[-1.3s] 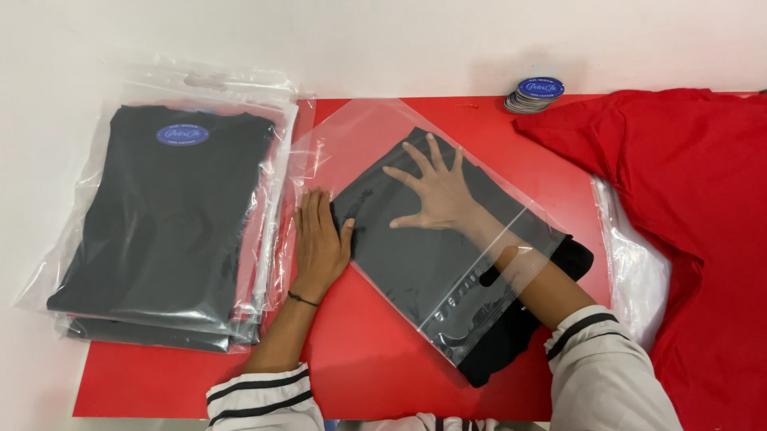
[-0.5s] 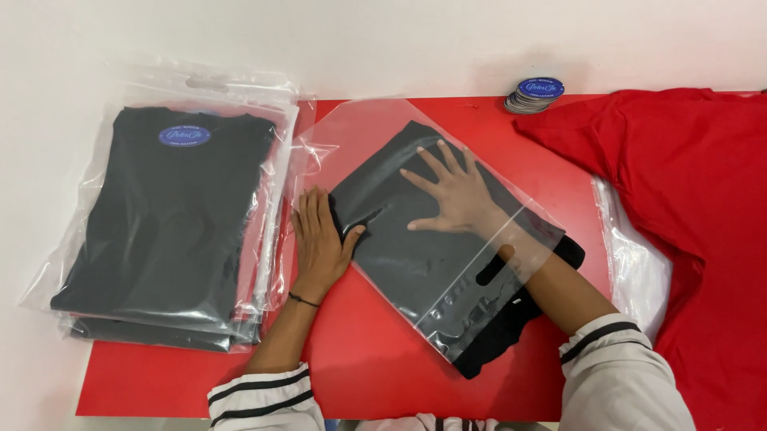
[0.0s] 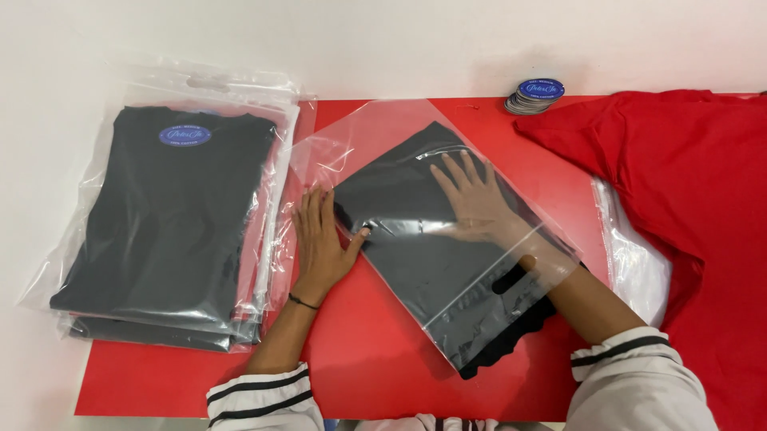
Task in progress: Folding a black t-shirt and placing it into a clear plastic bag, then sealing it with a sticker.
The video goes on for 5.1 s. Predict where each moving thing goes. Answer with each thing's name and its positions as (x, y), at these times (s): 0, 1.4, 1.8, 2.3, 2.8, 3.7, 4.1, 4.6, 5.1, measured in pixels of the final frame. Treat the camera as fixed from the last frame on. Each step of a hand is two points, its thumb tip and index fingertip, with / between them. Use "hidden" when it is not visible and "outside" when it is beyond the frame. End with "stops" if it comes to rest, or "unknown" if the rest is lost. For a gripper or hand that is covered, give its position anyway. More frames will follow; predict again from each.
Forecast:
folded black t-shirt: (455, 247) (437, 221) (445, 228) (437, 221) (431, 212) (427, 214) (424, 212) (415, 213) (413, 233)
clear plastic zip bag: (431, 227) (436, 229) (448, 236) (446, 235) (450, 235) (447, 233) (443, 228) (439, 225) (441, 234)
left hand: (369, 234)/(331, 193) (387, 252)/(340, 194) (381, 244)/(336, 193) (386, 253)/(339, 193) (384, 250)/(339, 194) (388, 268)/(341, 207) (364, 220)/(350, 201) (375, 242)/(352, 200) (395, 249)/(385, 206)
right hand: (427, 231)/(431, 169) (425, 214)/(447, 157) (443, 241)/(453, 178) (435, 234)/(445, 171) (437, 235)/(445, 178) (433, 233)/(444, 171) (436, 226)/(440, 169) (458, 229)/(470, 181) (530, 205)/(519, 191)

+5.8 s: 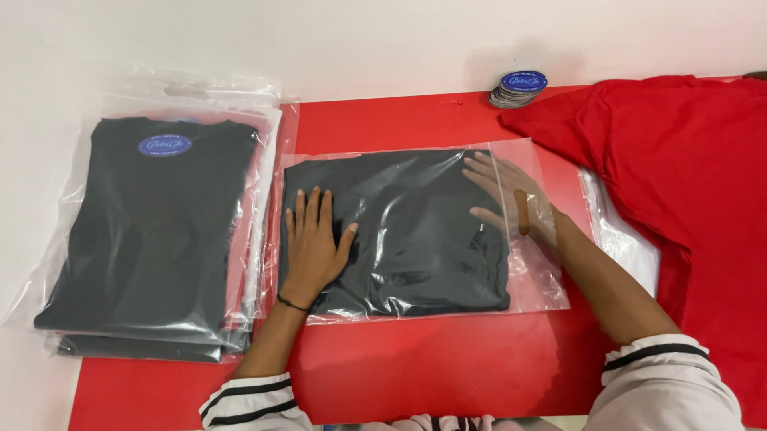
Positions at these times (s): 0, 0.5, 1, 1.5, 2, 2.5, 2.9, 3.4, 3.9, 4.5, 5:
blue oval label: (524, 81) (524, 81) (524, 81) (524, 81) (524, 80) (532, 74) (535, 71) (543, 120) (551, 195) (471, 222) (469, 218)
left hand: (355, 226)/(329, 195) (360, 233)/(329, 197) (359, 231)/(329, 198) (360, 232)/(330, 198) (354, 229)/(327, 195) (353, 229)/(327, 195) (354, 230)/(327, 195) (408, 234)/(413, 214) (429, 217)/(430, 216) (424, 212)/(422, 212) (427, 211)/(426, 210)
right hand: (469, 212)/(463, 172) (476, 197)/(469, 159) (502, 180)/(502, 149) (496, 188)/(483, 170) (539, 79)/(550, 77) (537, 72)/(559, 71) (559, 64)/(551, 74) (566, 123)/(565, 121) (572, 203)/(573, 203) (497, 242)/(488, 231) (484, 225)/(483, 226)

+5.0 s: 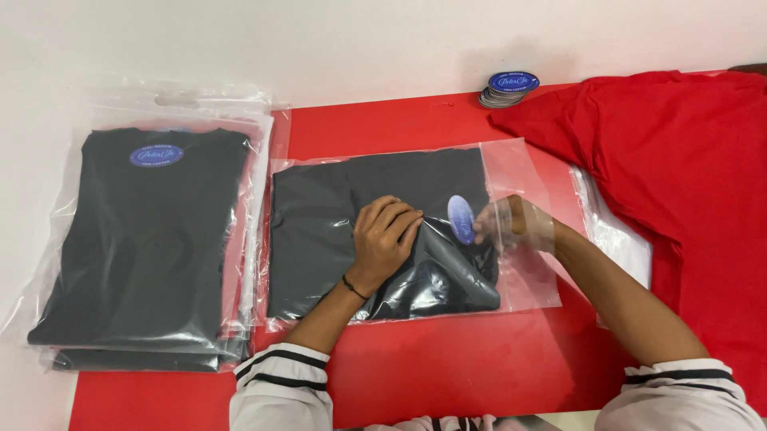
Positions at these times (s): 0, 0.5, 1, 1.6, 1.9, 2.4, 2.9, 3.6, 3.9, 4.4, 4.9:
folded black t-shirt: (382, 235) (381, 236) (398, 253) (419, 260) stops
clear plastic zip bag: (410, 231) (408, 234) (419, 243) (432, 245) stops
blue oval label: (461, 220) (449, 225) (456, 219) (464, 200) (468, 200) (462, 199) (462, 197) stops
left hand: (419, 214)/(418, 214) (394, 209)/(383, 186) (387, 215)/(348, 201) (409, 215)/(380, 180) (409, 191)/(380, 168) (414, 130)/(416, 129) (417, 126)/(420, 126) (412, 130)/(416, 130) (420, 126)/(420, 125) stops
right hand: (477, 226)/(477, 227) (540, 178)/(525, 200) (504, 176)/(504, 163) (444, 137)/(465, 123) (435, 144)/(442, 134) (431, 133)/(436, 122) (435, 132)/(436, 114) (430, 132)/(437, 111) (425, 138)/(435, 117) (433, 135)/(444, 116) (430, 133)/(458, 92)

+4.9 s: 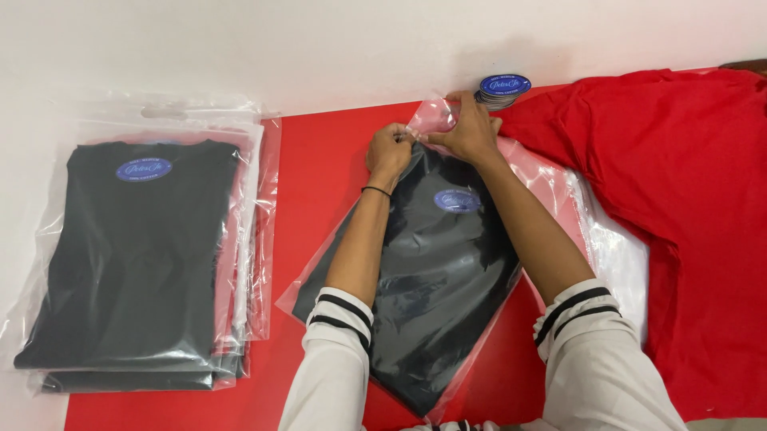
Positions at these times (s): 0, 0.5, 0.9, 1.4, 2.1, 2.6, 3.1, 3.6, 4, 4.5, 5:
right hand: (421, 141)/(448, 98) (423, 143)/(425, 135) (422, 145)/(422, 137) (425, 150)/(427, 141) (430, 155)/(434, 144) (425, 147)/(427, 138) (448, 164)/(449, 157) (454, 165)/(455, 157) (449, 162)/(451, 154) (457, 168)/(460, 158) (465, 171)/(464, 162)

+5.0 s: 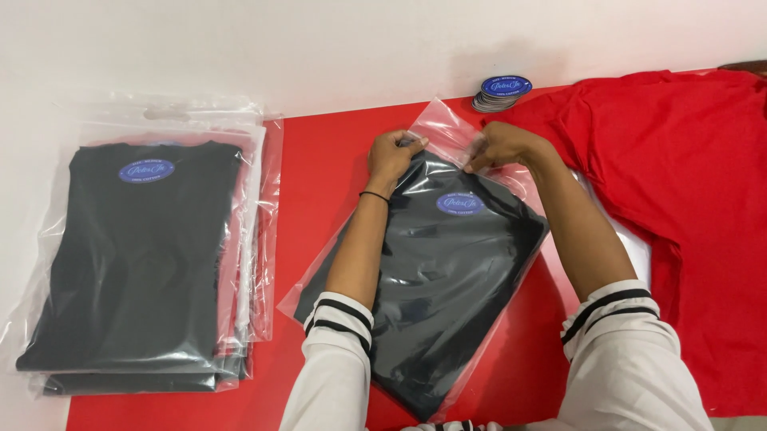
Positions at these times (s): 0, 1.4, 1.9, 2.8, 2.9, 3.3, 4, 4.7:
left hand: (427, 144)/(420, 141) (420, 140)/(414, 137) (418, 140)/(412, 135) (417, 140)/(412, 135) (417, 140)/(412, 135) (417, 139)/(412, 135) (417, 142)/(411, 137) (448, 155)/(450, 149)
right hand: (467, 172)/(465, 164) (475, 176)/(470, 168) (490, 168)/(498, 142) (497, 180)/(498, 169) (495, 179)/(493, 170) (487, 181)/(489, 167) (476, 179)/(482, 162) (479, 177)/(484, 167)

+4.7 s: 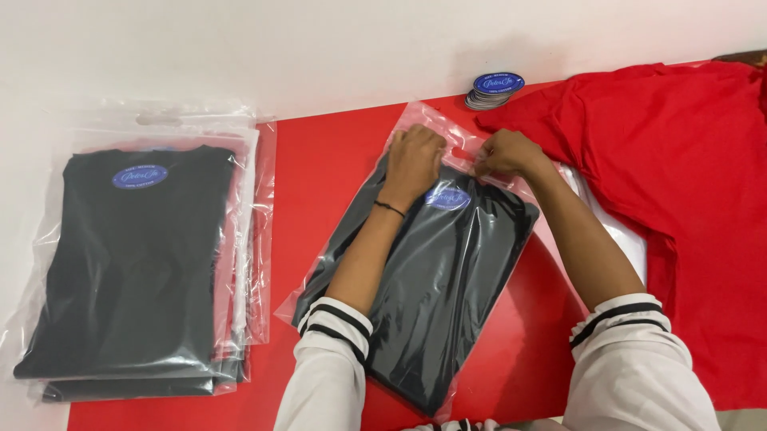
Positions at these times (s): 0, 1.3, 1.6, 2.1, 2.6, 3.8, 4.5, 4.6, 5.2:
left hand: (440, 153)/(443, 147) (452, 173)/(453, 175) (449, 173)/(454, 173) (450, 174)/(452, 170) (450, 174)/(444, 166) (450, 173)/(445, 165) (460, 180)/(462, 172) stops
right hand: (473, 174)/(477, 164) (468, 174)/(475, 166) (466, 169)/(476, 164) (466, 171)/(480, 165) (459, 172)/(479, 169) (483, 183)/(491, 154) (481, 178)/(487, 149) stops

